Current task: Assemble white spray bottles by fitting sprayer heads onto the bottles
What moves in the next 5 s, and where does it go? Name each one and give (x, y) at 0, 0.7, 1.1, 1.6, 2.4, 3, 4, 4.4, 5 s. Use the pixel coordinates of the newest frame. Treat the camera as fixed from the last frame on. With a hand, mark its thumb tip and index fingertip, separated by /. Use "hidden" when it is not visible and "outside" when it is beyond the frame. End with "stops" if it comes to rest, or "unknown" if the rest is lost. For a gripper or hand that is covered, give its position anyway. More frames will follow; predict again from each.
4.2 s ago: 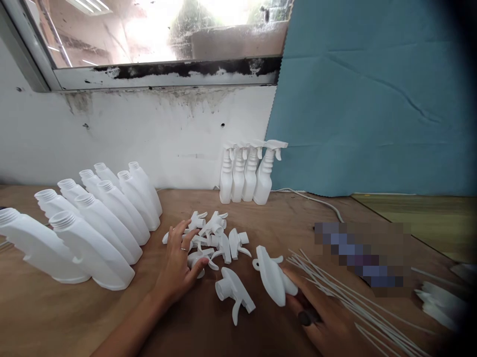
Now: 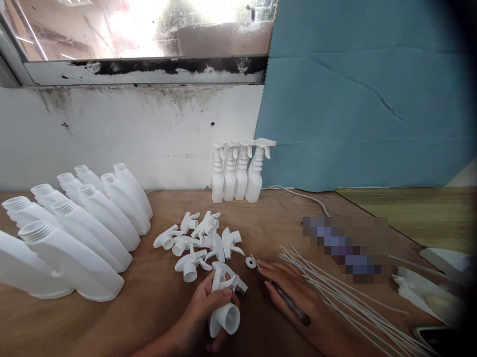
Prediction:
metal tweezers: (283, 295) (284, 292) (287, 280) (288, 273) (294, 272) (295, 274) stops
left hand: (228, 286)/(233, 286) (230, 286)/(232, 287) (229, 287)/(232, 289) (229, 285)/(232, 285) (228, 286)/(232, 287) (229, 286)/(231, 286) (218, 316)/(239, 292) (214, 322)/(236, 295) (217, 320)/(238, 299)
right hand: (270, 280)/(257, 271) (269, 283)/(257, 269) (269, 269)/(258, 270) (272, 258)/(259, 262) (278, 257)/(267, 262) (278, 259)/(268, 264) (282, 257)/(270, 261) stops

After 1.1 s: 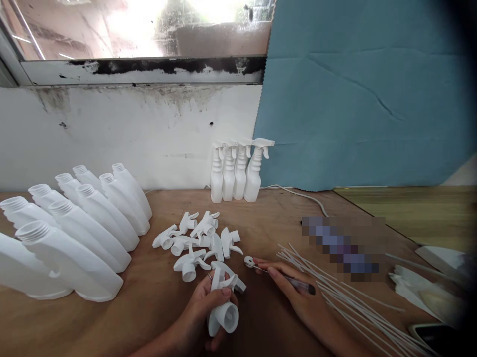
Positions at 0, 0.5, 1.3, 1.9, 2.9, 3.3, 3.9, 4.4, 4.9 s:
metal tweezers: (285, 279) (287, 272) (292, 271) (294, 273) stops
left hand: (228, 286)/(230, 288) (228, 284)/(231, 284) (227, 285)/(230, 286) (228, 285)/(230, 285) (217, 315)/(238, 291) (213, 321)/(235, 294) (215, 319)/(237, 298) stops
right hand: (267, 268)/(256, 270) (271, 258)/(257, 262) (276, 256)/(265, 261) (276, 258)/(266, 263) (281, 256)/(269, 260) stops

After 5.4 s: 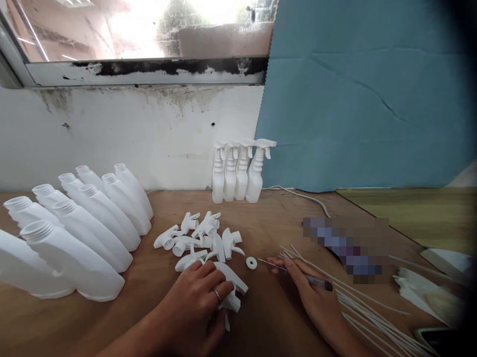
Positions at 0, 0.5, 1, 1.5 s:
white trigger sprayer head: (228, 303) (227, 301) (216, 296) (216, 296)
left hand: (221, 312)/(239, 295) (221, 311)/(238, 294) (216, 222)/(219, 209) (222, 176)/(216, 172)

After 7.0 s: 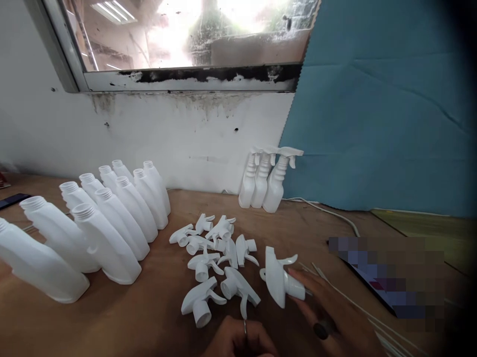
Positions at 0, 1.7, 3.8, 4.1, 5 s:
metal tweezers: (316, 319) (273, 348) (331, 334) (304, 316) (304, 320)
white trigger sprayer head: (280, 277) (241, 325) hidden (256, 338) (255, 339)
left hand: outside (247, 297)/(245, 307) unknown
right hand: (299, 299)/(289, 272) outside (304, 305)/(288, 292) (285, 291)/(270, 283) (285, 295)/(272, 291)

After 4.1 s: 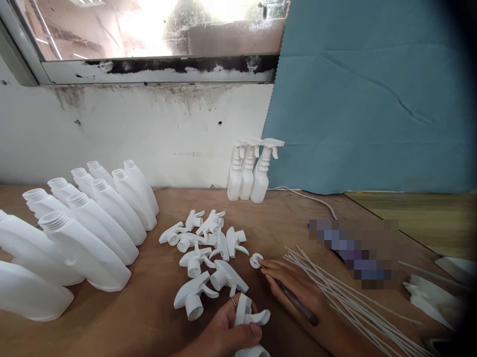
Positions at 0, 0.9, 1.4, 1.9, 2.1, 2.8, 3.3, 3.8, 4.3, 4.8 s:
metal tweezers: (290, 296) (291, 299) (295, 291) (299, 284) (299, 287) (296, 285) (295, 285) (293, 286) (297, 288) (299, 289)
white trigger sprayer head: (248, 323) (248, 324) (248, 324) (248, 324) (248, 324) (248, 324) (248, 324) (248, 324) (219, 254) (205, 233)
left hand: (263, 328)/(252, 319) (263, 328)/(253, 319) (264, 329)/(253, 320) (263, 328)/(252, 318) (263, 327)/(253, 319) (262, 327)/(252, 317) (263, 327)/(252, 318) (262, 328)/(252, 318) (229, 263)/(220, 243) (203, 240)/(205, 226)
right hand: (273, 276)/(259, 271) (273, 279)/(261, 278) (273, 275)/(264, 277) (273, 266)/(268, 274) (273, 267)/(268, 275) (271, 268)/(265, 274) (271, 268)/(265, 275) (269, 269)/(265, 274) (273, 271)/(267, 279) (273, 271)/(268, 280)

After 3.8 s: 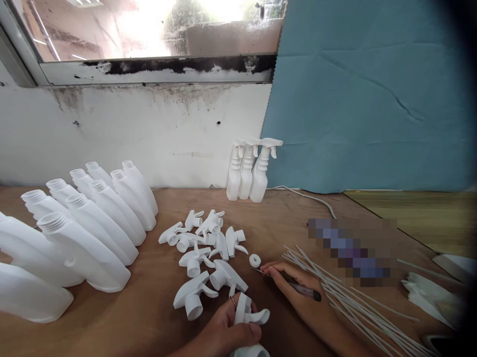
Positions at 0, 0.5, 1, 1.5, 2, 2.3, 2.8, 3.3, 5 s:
metal tweezers: (292, 285) (297, 287) (299, 288) (305, 290) (309, 292) (351, 274) (353, 243) hidden (332, 231)
white trigger sprayer head: (247, 323) (218, 253) (204, 232) (192, 236) stops
white plastic bottle: (233, 180) (233, 180) (233, 180) (233, 180) (229, 175) (227, 199) (266, 286) (253, 294) hidden
white trigger sprayer head: (238, 148) (238, 148) (238, 148) (238, 148) (231, 142) (238, 123) (322, 213) (333, 212) (303, 223)
left hand: (262, 327)/(252, 317) (229, 263)/(220, 243) (202, 240)/(204, 226) (231, 175)/(226, 169) (234, 172)/(228, 167) (220, 198)/(224, 178) (277, 296)/(265, 241) (264, 312)/(276, 282) unknown
right hand: (269, 268)/(264, 274) (272, 270)/(267, 278) (273, 270)/(267, 279) (281, 268)/(274, 281) (284, 271)/(279, 286) (311, 244)/(292, 256) (301, 219)/(296, 223) unknown

